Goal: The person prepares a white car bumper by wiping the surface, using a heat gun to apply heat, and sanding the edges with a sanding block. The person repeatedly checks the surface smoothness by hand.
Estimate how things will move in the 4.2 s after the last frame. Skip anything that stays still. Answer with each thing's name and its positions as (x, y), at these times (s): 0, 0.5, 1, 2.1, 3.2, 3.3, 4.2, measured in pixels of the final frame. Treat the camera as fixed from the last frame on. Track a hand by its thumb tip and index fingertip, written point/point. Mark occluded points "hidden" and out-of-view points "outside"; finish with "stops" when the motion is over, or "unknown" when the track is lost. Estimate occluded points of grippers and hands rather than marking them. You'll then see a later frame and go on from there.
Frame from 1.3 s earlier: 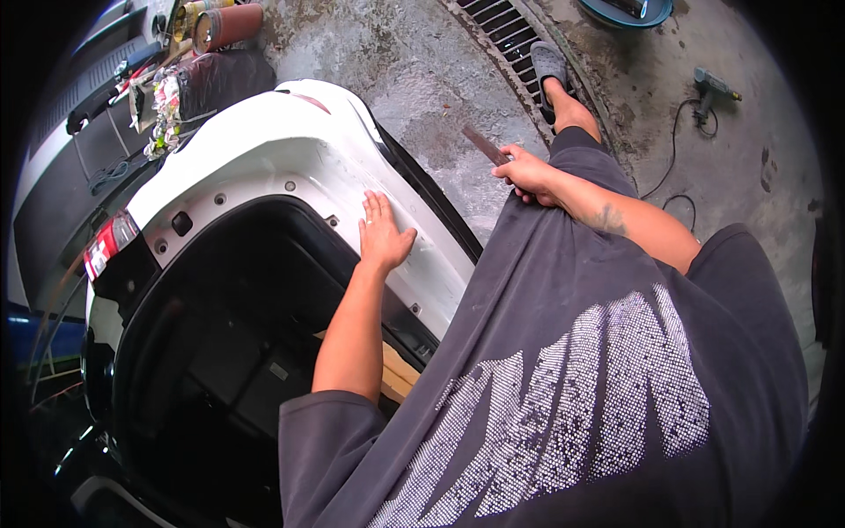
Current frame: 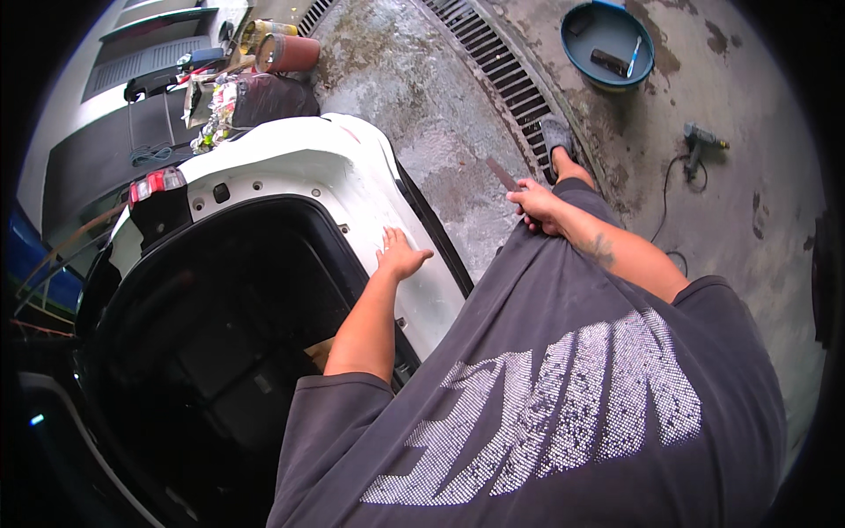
long flat dark sanding file: (504, 177) (498, 179) (499, 191) (507, 78) (452, 138) (434, 167) (394, 201)
left hand: (429, 255)/(393, 227) (466, 303)/(427, 282) (479, 321)/(437, 325) (517, 259)/(507, 270) (478, 252)/(479, 255) (432, 238)/(437, 237) (347, 186)/(362, 191)
right hand: (506, 196)/(516, 185) (511, 194)/(520, 199) (514, 195)/(528, 207) (523, 79)/(531, 79) (481, 124)/(483, 120) (456, 152)/(460, 146) (397, 208)/(414, 197)

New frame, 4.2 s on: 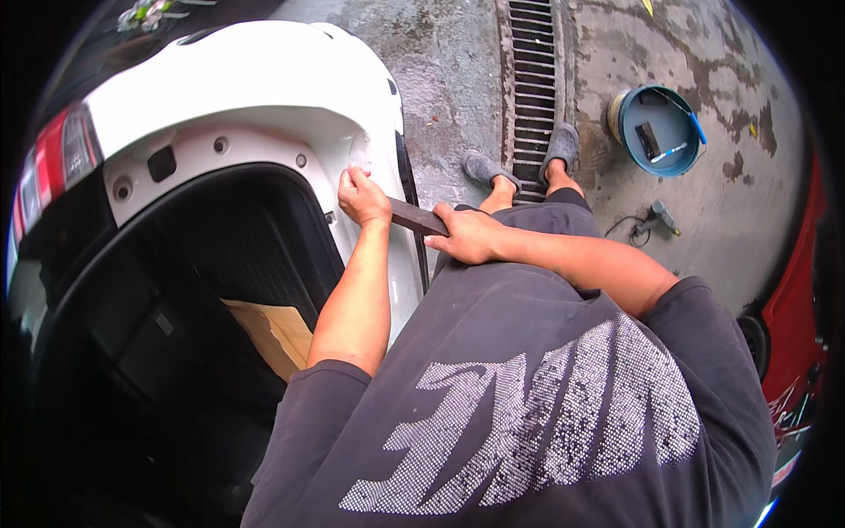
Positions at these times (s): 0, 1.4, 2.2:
long flat dark sanding file: (416, 218) (409, 202) (669, 186)
left hand: (350, 164)/(364, 173) (345, 148)/(366, 166) (403, 216)/(370, 192)
right hand: (429, 242)/(440, 222) (426, 226)/(436, 203) (666, 213)/(675, 205)

